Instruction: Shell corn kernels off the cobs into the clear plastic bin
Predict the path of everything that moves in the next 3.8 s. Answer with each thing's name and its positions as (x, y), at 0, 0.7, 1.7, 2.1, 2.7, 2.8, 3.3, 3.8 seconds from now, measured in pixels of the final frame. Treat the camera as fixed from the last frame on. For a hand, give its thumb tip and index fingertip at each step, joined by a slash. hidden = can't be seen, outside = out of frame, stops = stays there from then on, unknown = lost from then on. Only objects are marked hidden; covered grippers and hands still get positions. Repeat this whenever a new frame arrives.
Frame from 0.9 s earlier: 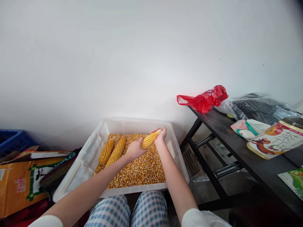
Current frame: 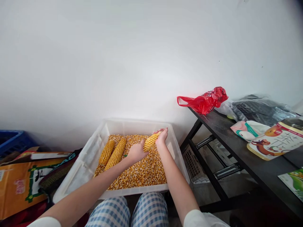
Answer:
partly shelled yellow corn cob: (150, 143) (147, 139) (147, 141) (142, 143) (141, 139) (143, 138) (149, 143) (149, 141)
left hand: (146, 151)/(144, 144) (147, 149)/(149, 144) (147, 150)/(149, 148) (143, 147)/(145, 151) (141, 144)/(145, 145) (144, 146)/(145, 142) (146, 152)/(146, 145) (147, 150)/(145, 142)
right hand: (167, 129)/(161, 131) (167, 125)/(160, 128) (166, 125)/(159, 128) (150, 126)/(150, 124) (151, 129)/(153, 120) (157, 124)/(154, 121) (168, 127)/(162, 132) (166, 126)/(159, 130)

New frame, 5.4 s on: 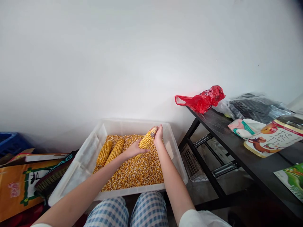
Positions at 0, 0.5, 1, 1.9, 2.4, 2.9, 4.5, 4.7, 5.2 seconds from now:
left hand: (148, 150)/(147, 145) (148, 151)/(146, 145) (149, 150)/(148, 145) (146, 152)/(146, 143) (142, 151)/(141, 142) (146, 152)/(148, 144) (145, 152)/(143, 144) stops

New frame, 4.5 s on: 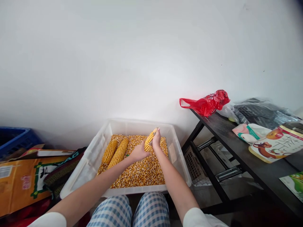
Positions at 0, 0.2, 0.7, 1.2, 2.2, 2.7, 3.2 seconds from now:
left hand: (149, 153)/(147, 144) (151, 150)/(147, 144) (148, 152)/(147, 143) (147, 150)/(145, 141) (142, 148)/(142, 141) (148, 150)/(148, 145) (145, 147)/(146, 145)
right hand: (160, 129)/(155, 130) (165, 128)/(158, 131) (166, 131)/(159, 133) (165, 132)/(157, 132) (163, 133)/(157, 133) (168, 127)/(160, 131) unknown

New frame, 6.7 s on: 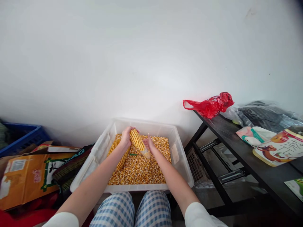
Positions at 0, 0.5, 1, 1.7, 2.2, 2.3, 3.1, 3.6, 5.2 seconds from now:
partly shelled yellow corn cob: (139, 142) (142, 132) (155, 139) (151, 142) (153, 142) (153, 141) (153, 137) (153, 139) (151, 136)
right hand: (150, 135)/(145, 140) (158, 132)/(155, 133) (168, 129)/(161, 131) (160, 126)/(154, 130) (163, 128)/(158, 133) (162, 128)/(158, 133) (162, 127)/(157, 129) (162, 127)/(156, 130) (160, 125)/(155, 129)

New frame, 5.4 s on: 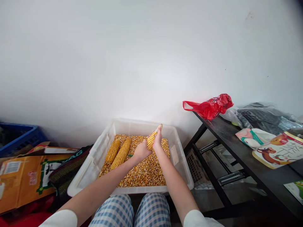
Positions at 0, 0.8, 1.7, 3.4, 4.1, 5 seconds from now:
partly shelled yellow corn cob: (152, 139) (152, 139) (152, 139) (153, 141) (153, 139) (142, 128)
left hand: (150, 150)/(148, 144) (151, 150)/(148, 146) (149, 150)/(147, 145) (148, 151)/(147, 145) (151, 151)/(149, 145) (134, 125)/(136, 127)

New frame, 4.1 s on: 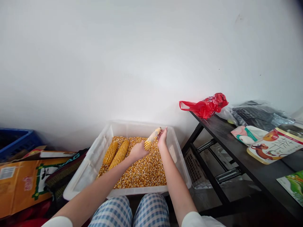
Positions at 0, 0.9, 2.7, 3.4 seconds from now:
partly shelled yellow corn cob: (151, 139) (139, 129) (151, 141) (151, 138)
left hand: (148, 152)/(146, 146) (131, 126)/(133, 128) (148, 151)/(146, 150) (152, 150)/(150, 150)
right hand: (167, 129)/(160, 130) (151, 132)/(150, 134) (163, 132)/(155, 132) (163, 130)/(158, 132)

